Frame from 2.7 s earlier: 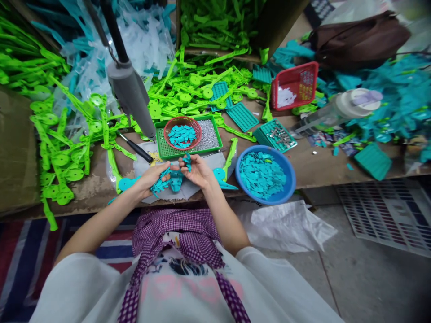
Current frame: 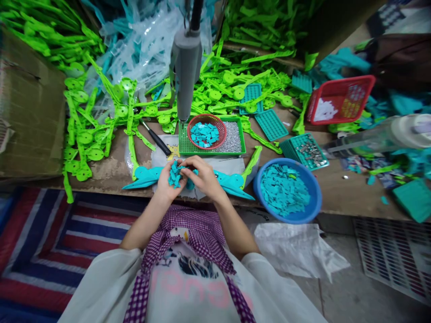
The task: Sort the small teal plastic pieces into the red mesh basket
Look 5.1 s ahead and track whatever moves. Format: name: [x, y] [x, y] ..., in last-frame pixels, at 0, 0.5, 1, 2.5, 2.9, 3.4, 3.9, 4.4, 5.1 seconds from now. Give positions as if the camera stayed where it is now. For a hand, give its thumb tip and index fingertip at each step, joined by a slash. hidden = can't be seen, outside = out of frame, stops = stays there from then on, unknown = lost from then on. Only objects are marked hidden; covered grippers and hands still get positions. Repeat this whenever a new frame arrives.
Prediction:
handful of small teal plastic pieces: [174, 175] [177, 174] [181, 182] [183, 183] [184, 183] [178, 179] [176, 172] [177, 168] [179, 166]
small teal plastic piece: hidden [196, 158] [191, 160] [191, 170] [190, 171] hidden hidden hidden hidden
left hand: [175, 162]/[178, 161] [178, 162]/[180, 161] [192, 160]/[188, 166] [188, 162]/[190, 159] [188, 161]/[192, 160] [181, 164]/[187, 163] [168, 158]/[178, 150] [172, 159]/[176, 155] [183, 159]/[178, 159]
right hand: [182, 169]/[179, 167] [196, 154]/[198, 159] [193, 159]/[195, 159] [190, 170]/[190, 164] [189, 170]/[189, 167] [211, 129]/[208, 129] [174, 183]/[175, 168] [182, 171]/[181, 164] [185, 166]/[184, 159]

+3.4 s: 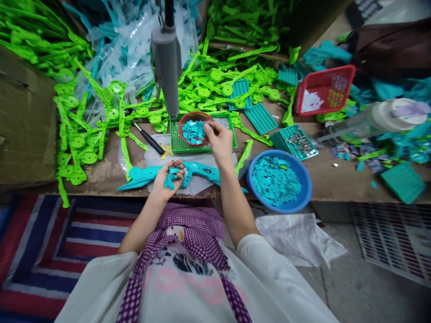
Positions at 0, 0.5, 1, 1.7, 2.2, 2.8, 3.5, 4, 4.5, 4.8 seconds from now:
handful of small teal plastic pieces: [172, 178] [169, 171] [170, 167] [171, 165] [172, 163] [172, 167] [165, 168] [162, 169] [162, 168] [163, 159]
left hand: [174, 162]/[179, 160] [160, 157]/[170, 149] [165, 158]/[168, 154] [175, 157]/[170, 158] [174, 157]/[170, 157] [172, 160]/[169, 161] [178, 165]/[174, 162] [175, 168]/[172, 163] [176, 170]/[173, 166] [176, 157]/[176, 155]
right hand: [200, 127]/[198, 127] [167, 181]/[167, 166] [174, 168]/[173, 163] [177, 164]/[177, 158] [181, 160]/[181, 158] [187, 152]/[183, 161] [178, 161]/[178, 165] [179, 162]/[183, 164] [178, 165]/[183, 165] [180, 159]/[184, 156]

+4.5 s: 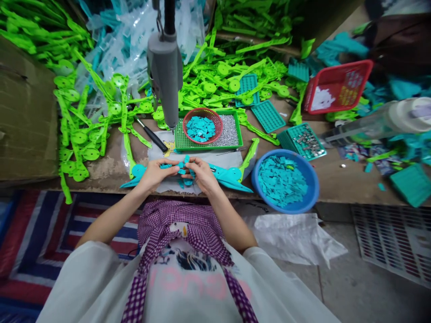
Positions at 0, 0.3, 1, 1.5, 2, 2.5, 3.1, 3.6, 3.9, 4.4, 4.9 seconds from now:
handful of small teal plastic pieces: [166, 166] [167, 156] [152, 183] [153, 182] [152, 180] [151, 180] [158, 179] [163, 177] [164, 175] stops
small teal plastic piece: hidden hidden [180, 183] [180, 183] [180, 183] hidden hidden [195, 161] [197, 124] hidden hidden
left hand: [181, 168]/[177, 164] [181, 155]/[180, 153] [158, 170]/[156, 173] [150, 171]/[156, 169] [149, 171]/[153, 168] [148, 172]/[154, 165] [152, 171]/[159, 160] [154, 169]/[164, 158] [162, 179]/[165, 157] [162, 176]/[165, 155] [160, 173]/[164, 155]
right hand: [183, 163]/[188, 163] [185, 157]/[189, 154] [184, 152]/[185, 154] [178, 156]/[180, 156] [180, 154]/[181, 153] [181, 184]/[179, 183] [181, 190]/[180, 190] [199, 159]/[197, 163] [202, 124]/[198, 126] [177, 189]/[165, 175] [177, 191]/[167, 177]

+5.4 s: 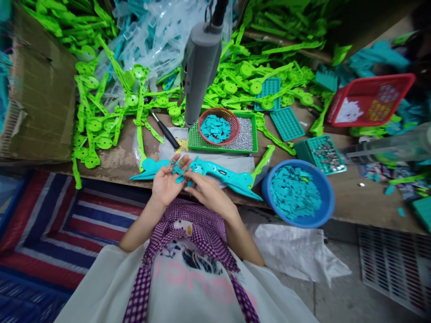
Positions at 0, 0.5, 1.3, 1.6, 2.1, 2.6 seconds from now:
handful of small teal plastic pieces: [178, 172] [179, 174] [181, 172] [185, 172] [191, 169] [225, 129]
left hand: [173, 169]/[178, 152] [173, 169]/[177, 153] [174, 168]/[180, 153] [178, 168]/[184, 154] [184, 164]/[191, 151] [223, 120]/[231, 107]
right hand: [187, 189]/[179, 175] [186, 191]/[180, 176] [188, 191]/[183, 176] [191, 191]/[187, 177] [196, 189]/[193, 175] [245, 178]/[250, 167]

